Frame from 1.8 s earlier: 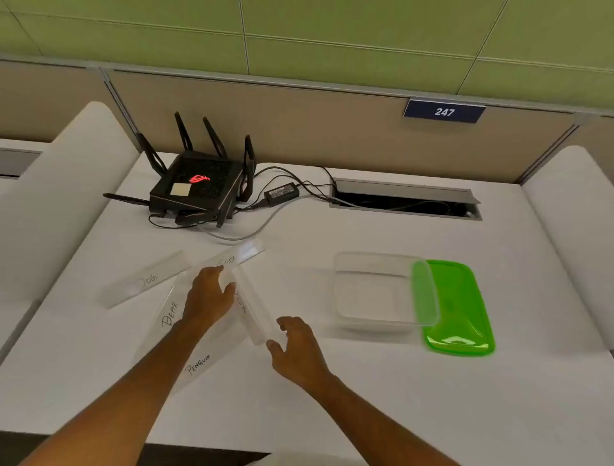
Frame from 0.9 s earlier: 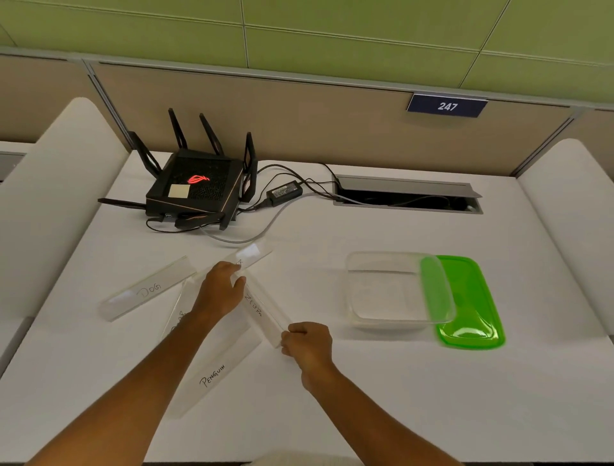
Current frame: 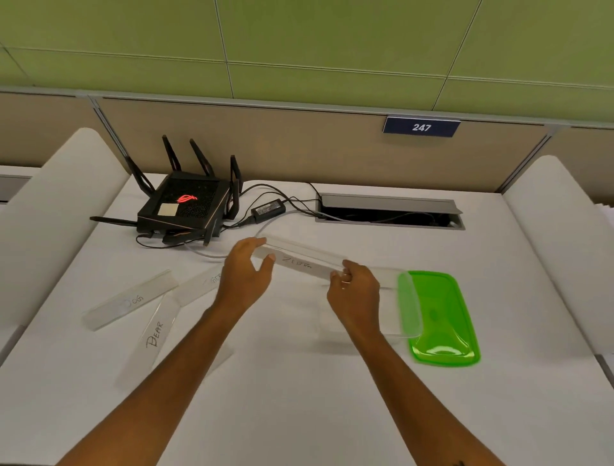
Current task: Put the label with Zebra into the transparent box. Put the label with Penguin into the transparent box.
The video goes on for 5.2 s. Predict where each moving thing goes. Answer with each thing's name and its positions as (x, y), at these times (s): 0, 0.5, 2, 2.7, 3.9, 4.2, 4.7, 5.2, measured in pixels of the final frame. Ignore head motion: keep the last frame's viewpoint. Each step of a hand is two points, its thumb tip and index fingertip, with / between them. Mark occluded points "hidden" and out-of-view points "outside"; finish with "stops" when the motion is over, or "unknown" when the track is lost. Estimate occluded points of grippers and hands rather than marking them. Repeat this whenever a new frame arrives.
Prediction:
Zebra label: (302, 259) (366, 276) (358, 300) (360, 303) stops
Penguin label: (220, 357) (220, 357) (220, 357) (220, 357) (176, 383) (175, 383) (191, 367) (268, 305)
left hand: (272, 256)/(265, 239) (327, 294)/(335, 259) (343, 306)/(338, 285) (345, 294)/(339, 281) (151, 411)/(124, 403) (153, 409)/(130, 399) (170, 392)/(143, 376) (237, 332)/(219, 309)
right hand: (337, 272)/(346, 261) (400, 287)/(415, 270) (385, 303)/(390, 294) (394, 290)/(392, 286) (212, 364)/(224, 336) (210, 361)/(222, 333) (223, 349)/(234, 316) (297, 297)/(310, 265)

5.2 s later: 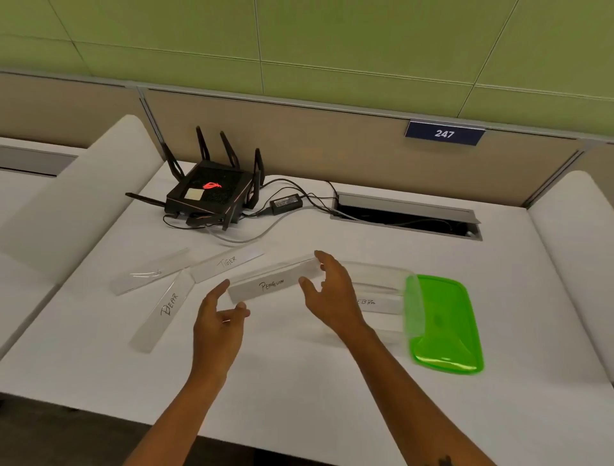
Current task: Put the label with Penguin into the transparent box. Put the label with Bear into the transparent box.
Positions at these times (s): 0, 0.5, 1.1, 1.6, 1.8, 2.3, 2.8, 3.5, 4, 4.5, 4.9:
Penguin label: (273, 281) (367, 276) (375, 290) (372, 295) (371, 296) (357, 295) stops
Bear label: (164, 309) (164, 309) (164, 309) (164, 309) (164, 309) (164, 309) (164, 309) (165, 310) (161, 308) (158, 306) (145, 312)
left hand: (243, 304)/(229, 281) (330, 290)/(324, 261) (344, 303)/(342, 271) (347, 299)/(343, 275) (349, 299)/(344, 276) (339, 297)/(335, 270) (236, 308)/(235, 289) (151, 349)/(128, 342) (149, 336)/(130, 330) (148, 330)/(127, 326) (136, 333)/(109, 330)
right hand: (302, 279)/(317, 251) (394, 280)/(410, 261) (397, 292)/(408, 280) (392, 298)/(399, 288) (391, 299)/(399, 289) (378, 281)/(379, 271) (272, 283)/(272, 272) (179, 292)/(193, 268) (168, 288)/(181, 262) (170, 286)/(180, 263) (161, 289)/(168, 265)

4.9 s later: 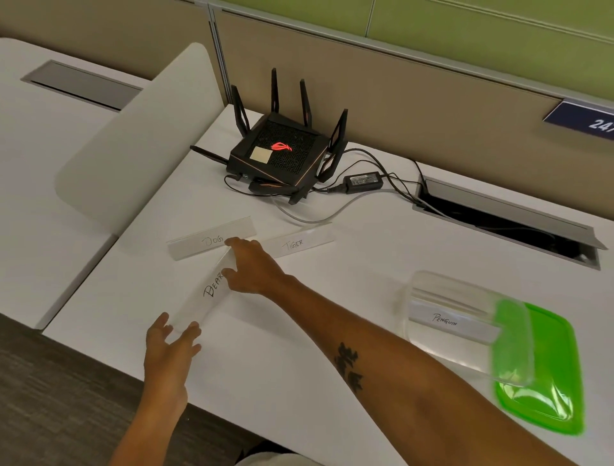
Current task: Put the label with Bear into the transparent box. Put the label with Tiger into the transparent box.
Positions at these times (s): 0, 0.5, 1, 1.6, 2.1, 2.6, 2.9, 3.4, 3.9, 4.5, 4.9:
Bear label: (206, 293) (258, 275) (423, 291) (483, 315) (469, 324) (469, 326) (462, 324) stops
Tiger label: (296, 242) (296, 242) (296, 242) (296, 242) (296, 242) (296, 242) (296, 242) (296, 242) (295, 243) (295, 241) (334, 238)
left hand: (200, 322)/(170, 310) (237, 305)/(208, 281) (396, 314)/(373, 277) (453, 323)/(447, 288) (450, 327)/(441, 300) (443, 320)/(434, 296) (384, 294)/(390, 285) (280, 279)/(278, 266) (263, 260)/(248, 246) (272, 254)/(258, 236) (310, 250)/(296, 225)
right hand: (226, 272)/(233, 242) (290, 275)/(299, 237) (456, 315)/(483, 279) (514, 339)/(539, 314) (495, 337)/(519, 315) (501, 335)/(519, 317) (478, 311)/(487, 292) (350, 269)/(359, 248) (321, 238)/(341, 218) (320, 238)/(335, 215) (369, 242)/(388, 215)

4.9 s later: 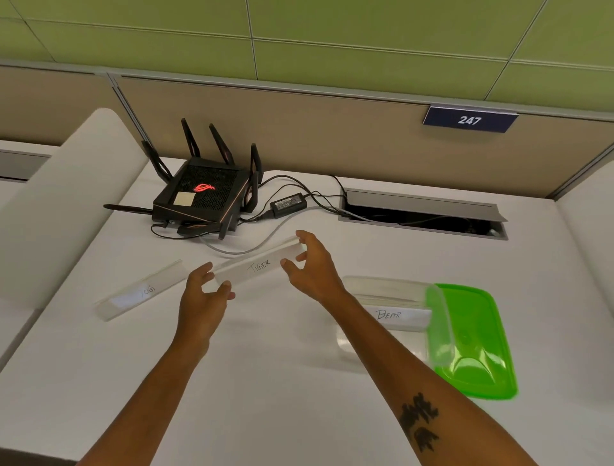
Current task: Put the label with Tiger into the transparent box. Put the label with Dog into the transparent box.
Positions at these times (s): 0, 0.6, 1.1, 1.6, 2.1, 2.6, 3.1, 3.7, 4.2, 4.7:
Tiger label: (258, 263) (374, 270) (397, 300) (392, 310) stops
left hand: (228, 281)/(212, 260) (342, 281)/(324, 252) (373, 314)/(359, 278) (371, 323)/(355, 289) (376, 324)/(360, 294) (375, 321)/(358, 293) (269, 306)/(268, 291) (120, 331)/(89, 325) (108, 317)/(88, 312) (108, 314)/(96, 306)
right hand: (283, 261)/(298, 232) (409, 278)/(431, 249) (439, 311)/(453, 290) (432, 320)/(443, 299) (421, 321)/(430, 304) (417, 318)/(424, 303) (333, 301)/(330, 288) (193, 300)/(214, 272) (156, 289)/(181, 261) (159, 284)/(181, 257)

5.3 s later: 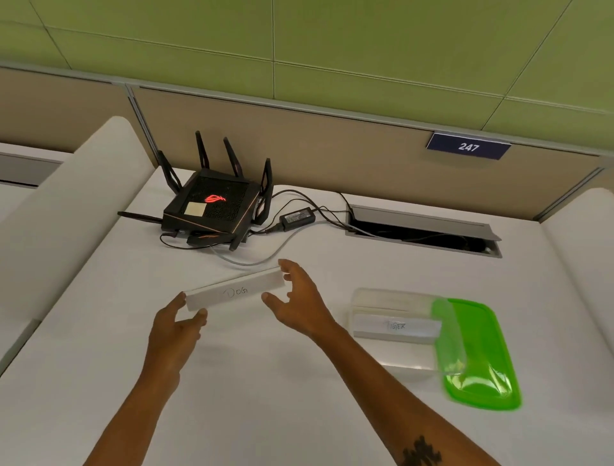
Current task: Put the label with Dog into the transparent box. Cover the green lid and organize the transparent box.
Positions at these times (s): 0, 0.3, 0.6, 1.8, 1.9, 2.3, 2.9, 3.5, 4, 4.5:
Dog label: (234, 289) (323, 288) (397, 299) (427, 331) (428, 332) (430, 331) (450, 340) stops
green plastic lid: (477, 353) (477, 353) (477, 353) (477, 353) (477, 353) (477, 353) (477, 353) (474, 350) (523, 318) (483, 283)
left hand: (206, 308)/(190, 289) (285, 303)/(268, 278) (356, 315)/(338, 282) (383, 339)/(375, 322) (383, 340)/(376, 326) (383, 332)/(374, 322) (406, 381)/(402, 348) (401, 391)/(400, 353) (411, 379)/(415, 345) (427, 293)/(422, 263)
right hand: (266, 294)/(283, 260) (352, 301)/(370, 267) (429, 315)/(446, 286) (436, 335)/(447, 310) (434, 334)/(446, 310) (438, 333)/(449, 310) (472, 396)/(477, 379) (480, 413)/(479, 409) (585, 365)/(583, 352) (608, 306)/(610, 296)

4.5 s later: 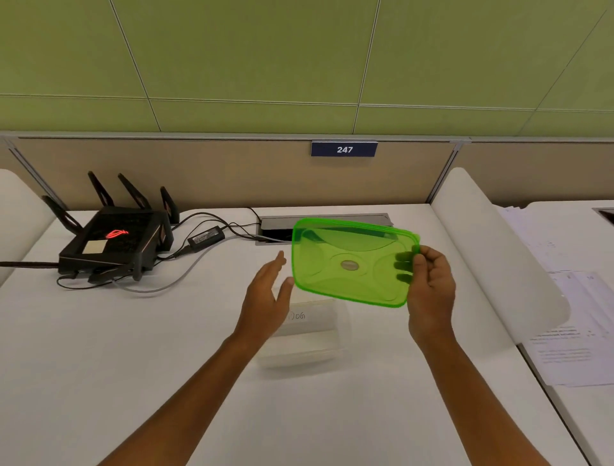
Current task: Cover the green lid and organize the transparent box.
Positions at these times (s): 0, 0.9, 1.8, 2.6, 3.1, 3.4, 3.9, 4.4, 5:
green plastic lid: (354, 262) (305, 314) (300, 318) stops
left hand: (287, 278)/(281, 253) (253, 317)/(257, 305) (247, 324)/(245, 307) (248, 325)/(245, 308) (248, 327)/(253, 329) (257, 340)/(254, 332) (257, 341)/(258, 330) (261, 345)/(257, 341) (260, 349)/(264, 351)
right hand: (419, 258)/(414, 250) (344, 300)/(348, 288) (337, 303)/(342, 292) (336, 306)/(344, 293) (335, 308)/(346, 294) (338, 312)/(343, 307) (340, 311)/(343, 306) (337, 320)/(341, 321) (340, 338)/(353, 336)

